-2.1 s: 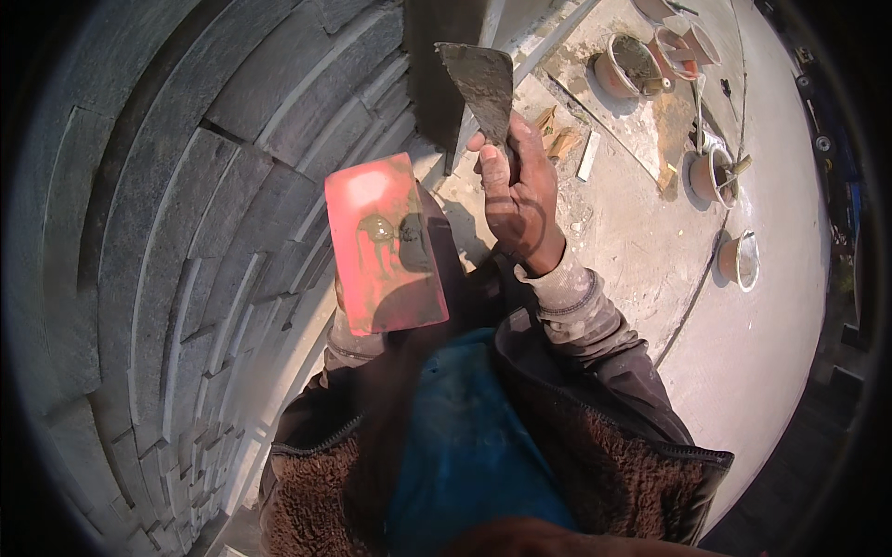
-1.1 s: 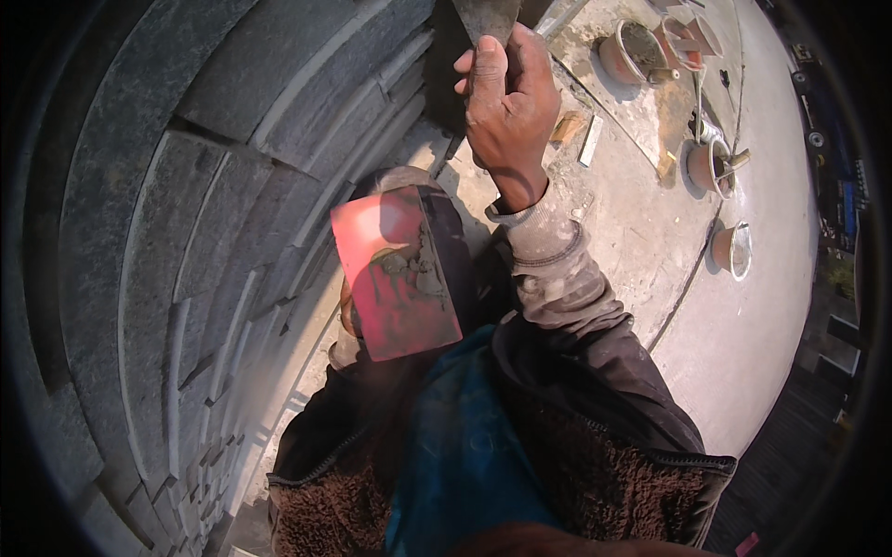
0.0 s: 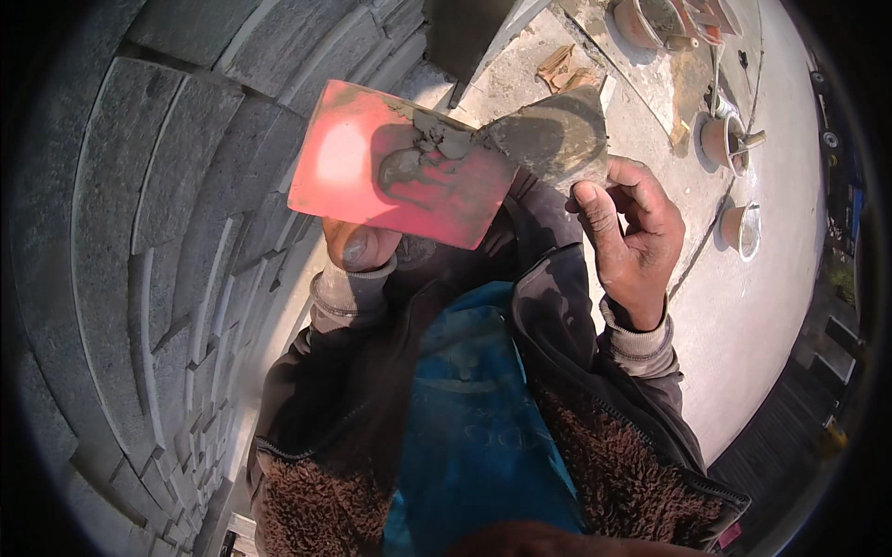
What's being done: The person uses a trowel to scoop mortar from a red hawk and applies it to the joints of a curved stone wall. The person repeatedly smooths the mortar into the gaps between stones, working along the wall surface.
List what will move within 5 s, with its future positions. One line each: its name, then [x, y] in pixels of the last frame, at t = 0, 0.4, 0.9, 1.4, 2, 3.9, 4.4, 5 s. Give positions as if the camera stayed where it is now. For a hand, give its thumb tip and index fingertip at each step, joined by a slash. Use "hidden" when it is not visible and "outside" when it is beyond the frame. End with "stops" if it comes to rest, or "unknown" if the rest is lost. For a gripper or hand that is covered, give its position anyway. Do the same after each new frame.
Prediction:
red plastic mortar hawk: [403, 164] [392, 162] [404, 201] [413, 213] [401, 222] [432, 170] [452, 179] [434, 199]
metal trowel with wooden handle: [557, 142] [524, 144] [544, 14] outside outside [524, 181] [510, 159] [600, 121]
left hand: [351, 227]/[358, 147] [336, 214]/[343, 145] [341, 239]/[363, 175] [353, 243]/[378, 189] [340, 247]/[379, 196] [419, 200]/[406, 140] [422, 158]/[492, 149] [371, 186]/[413, 138]
right hand: [579, 186]/[585, 167] [555, 183]/[559, 170] [556, 53]/[563, 37] outside outside [539, 198]/[549, 187] [542, 185]/[532, 154] [603, 164]/[617, 126]

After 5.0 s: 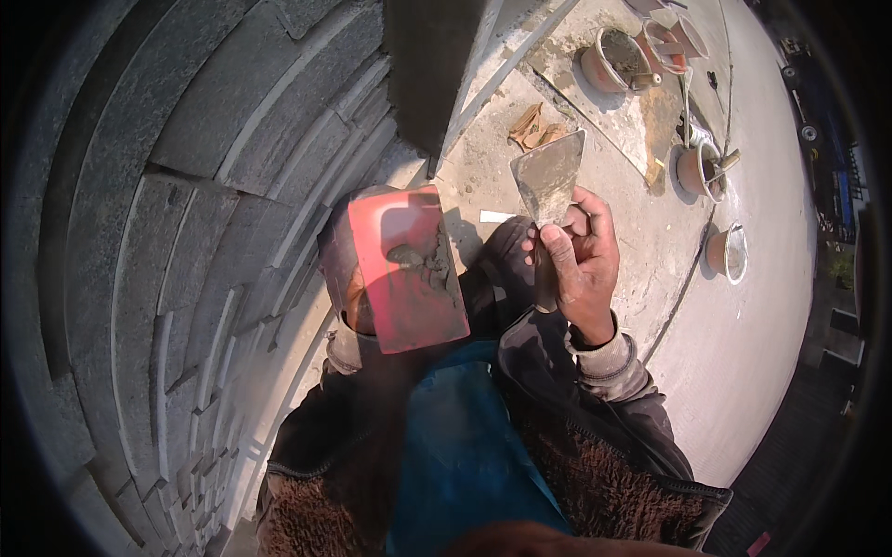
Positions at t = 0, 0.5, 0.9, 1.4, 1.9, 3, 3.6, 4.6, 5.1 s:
red plastic mortar hawk: [408, 269] [393, 272] [393, 276] [402, 276] [390, 276] [385, 292] [392, 299] hidden hidden
metal trowel with wooden handle: [548, 184] [472, 26] [458, 22] [471, 17] [475, 13] [445, 34] [440, 34] [460, 26] [451, 27]
left hand: [353, 260]/[388, 215] [338, 264]/[392, 209] [330, 272]/[394, 217] [347, 254]/[404, 226] [345, 271]/[398, 240] [343, 273]/[400, 242] [362, 279]/[400, 250] unknown
right hand: [552, 224]/[567, 184] [477, 53]/[498, 38] [460, 41]/[481, 29] [482, 29]/[496, 14] [470, 27]/[496, 25] [435, 56]/[465, 63] [429, 48]/[453, 59] [459, 48]/[482, 49] [463, 38]/[482, 34]

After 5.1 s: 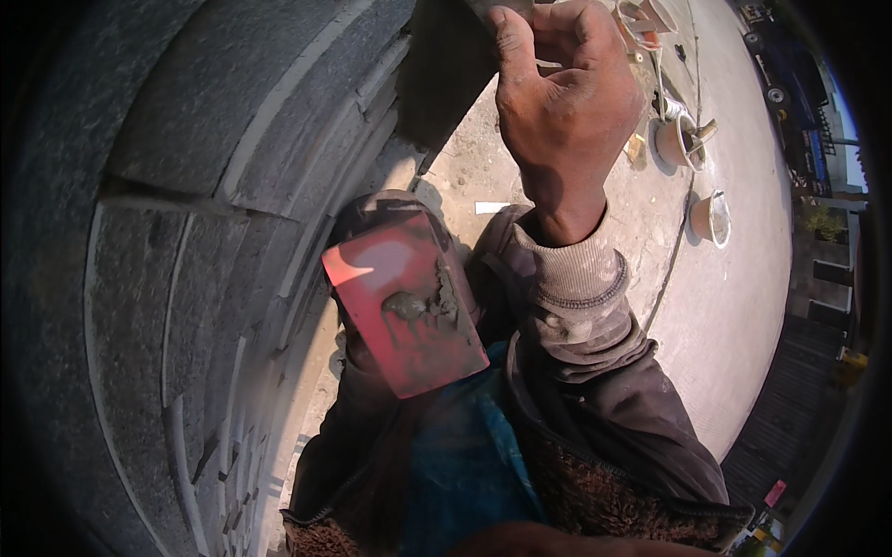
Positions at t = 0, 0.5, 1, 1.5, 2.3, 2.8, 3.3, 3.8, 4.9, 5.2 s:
red plastic mortar hawk: hidden hidden [410, 302] [413, 301] [418, 268] [390, 266] [398, 292] [431, 309] [429, 236] [397, 263]
metal trowel with wooden handle: [498, 6] outside outside outside [590, 202] [561, 189] [533, 219] [522, 215] [471, 188] [503, 176]
right hand: [509, 19]/[535, 16] [513, 11]/[547, 15] [544, 43]/[558, 24] outside [601, 226]/[603, 213] [578, 210]/[573, 189] [552, 241]/[545, 227] [533, 247]/[544, 234] [488, 193]/[485, 179] [512, 197]/[515, 175]

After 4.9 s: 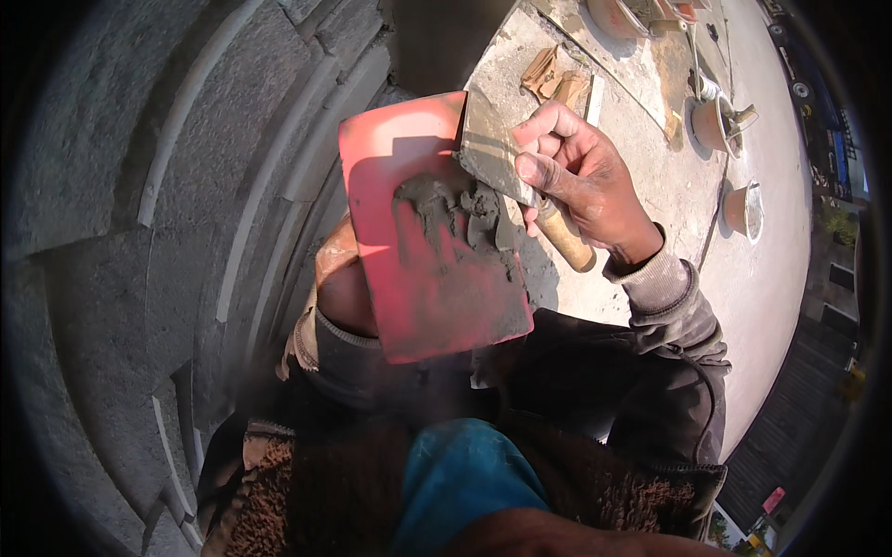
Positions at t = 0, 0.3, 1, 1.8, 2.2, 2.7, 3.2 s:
red plastic mortar hawk: [433, 230] [386, 270] [380, 295] [398, 308] [390, 306] [371, 312] [367, 288]
metal trowel with wooden handle: [499, 157] [545, 142] outside outside outside outside [578, 156]
left hand: [371, 190]/[463, 165] [330, 236]/[416, 197] [316, 282]/[384, 241] [323, 277]/[407, 238] [310, 273]/[400, 229] [302, 271]/[398, 226] [354, 225]/[413, 201]
right hand: [525, 165]/[519, 145] [558, 172]/[561, 141] outside outside outside outside [560, 172]/[556, 178]

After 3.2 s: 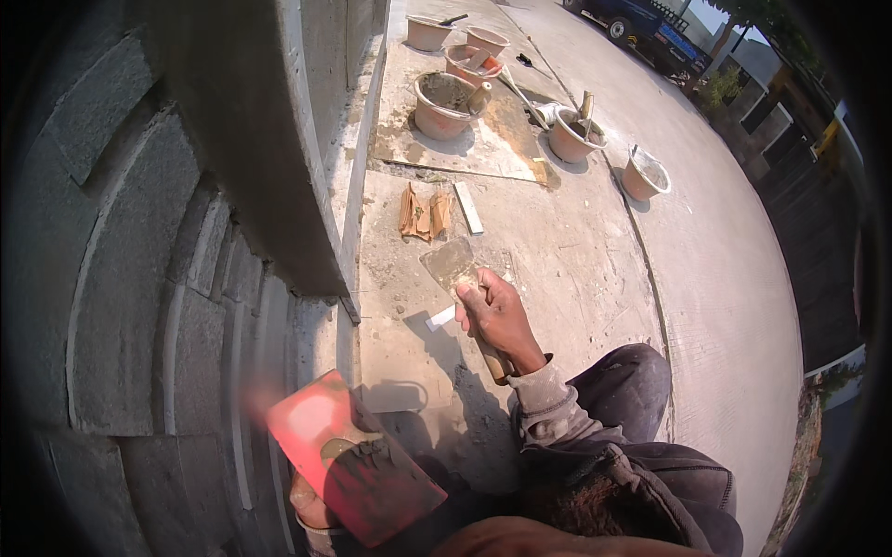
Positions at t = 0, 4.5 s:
metal trowel with wooden handle: [454, 269] [303, 176]
right hand: [448, 292]/[451, 297] [308, 210]/[310, 204]

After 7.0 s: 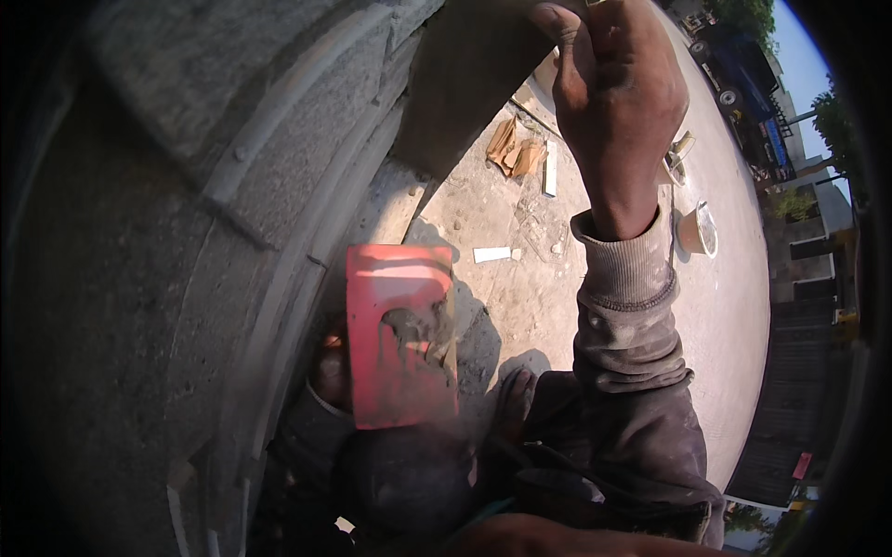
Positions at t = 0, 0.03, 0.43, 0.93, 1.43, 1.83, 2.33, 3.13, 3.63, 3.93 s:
metal trowel with wooden handle: [577, 7] [575, 6] [557, 24] [503, 19] [537, 15] [541, 10] outside [504, 13] [500, 10] [523, 9]
left hand: [333, 334]/[406, 300] [332, 335]/[405, 301] [326, 333]/[385, 306] [320, 353]/[411, 303] [315, 350]/[378, 307] [331, 334]/[387, 310] [327, 332]/[393, 306] [344, 316]/[417, 302] [333, 321]/[400, 305] [314, 332]/[366, 310]
right hand: [560, 16]/[585, 25] [560, 14]/[585, 23] [534, 49]/[558, 46] [490, 30]/[503, 43] [529, 35]/[548, 31] [537, 33]/[560, 22] [543, 15]/[569, 16] [491, 26]/[510, 46] [484, 31]/[516, 55] [511, 34]/[547, 48]

